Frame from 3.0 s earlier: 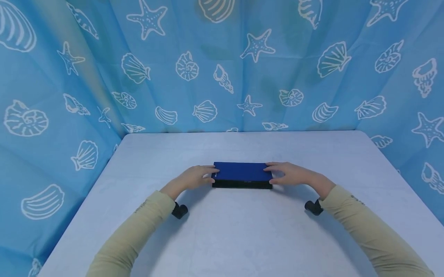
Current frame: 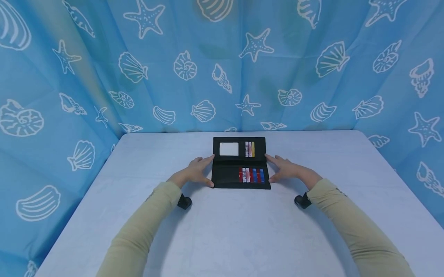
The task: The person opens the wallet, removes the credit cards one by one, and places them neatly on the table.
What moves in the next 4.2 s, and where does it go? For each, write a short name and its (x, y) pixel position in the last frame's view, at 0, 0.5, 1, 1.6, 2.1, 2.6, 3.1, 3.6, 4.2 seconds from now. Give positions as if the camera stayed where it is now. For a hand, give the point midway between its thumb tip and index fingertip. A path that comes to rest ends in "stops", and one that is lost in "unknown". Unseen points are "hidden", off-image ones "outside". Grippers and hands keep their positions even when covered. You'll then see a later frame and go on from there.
blue wallet with black lining: (240, 164) (240, 168) (240, 169) (241, 173) stops
left hand: (219, 168) (219, 172) (219, 175) (219, 179) (219, 179) unknown
right hand: (268, 166) (267, 170) (268, 175) (269, 179) (269, 180) (267, 181) (266, 182) (265, 181) (265, 177)

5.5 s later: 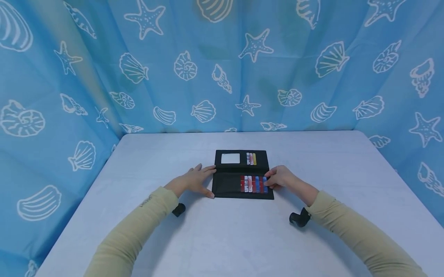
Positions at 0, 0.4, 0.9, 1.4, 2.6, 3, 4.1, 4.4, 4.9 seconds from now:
blue VIP card: (265, 185) (266, 185) (273, 186) (281, 185) (289, 161) (288, 159) (282, 156) stops
right hand: (266, 178) (268, 177) (280, 179) (292, 178) (301, 156) (299, 153) (295, 151) (294, 152) (289, 154)

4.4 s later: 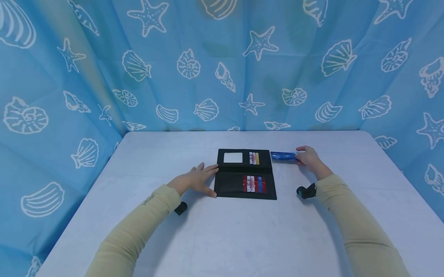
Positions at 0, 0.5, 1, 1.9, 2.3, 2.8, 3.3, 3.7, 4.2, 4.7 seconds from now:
right hand: (298, 152) (292, 153) (292, 154) (292, 155) (293, 154) (294, 159) (285, 165) (277, 171) (268, 176) (264, 178)

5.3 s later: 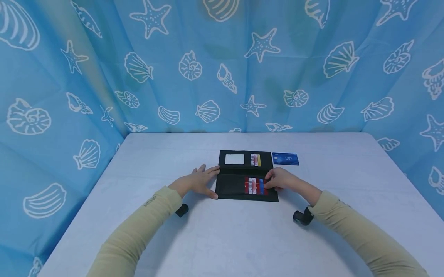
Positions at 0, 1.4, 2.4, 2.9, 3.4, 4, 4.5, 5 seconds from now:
red VIP card: (266, 188) (267, 187) (274, 187) (279, 188) (286, 188) (303, 176) (316, 163) (318, 158)
right hand: (266, 180) (266, 179) (279, 179) (288, 181) (297, 180) (314, 168) (327, 155) (330, 151)

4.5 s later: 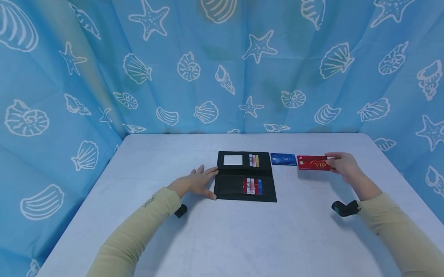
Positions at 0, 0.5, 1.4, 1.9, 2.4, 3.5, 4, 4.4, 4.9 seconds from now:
right hand: (325, 155) (327, 152) (326, 156) (319, 162) (319, 162) (318, 161) (319, 160) (322, 159) (303, 160)

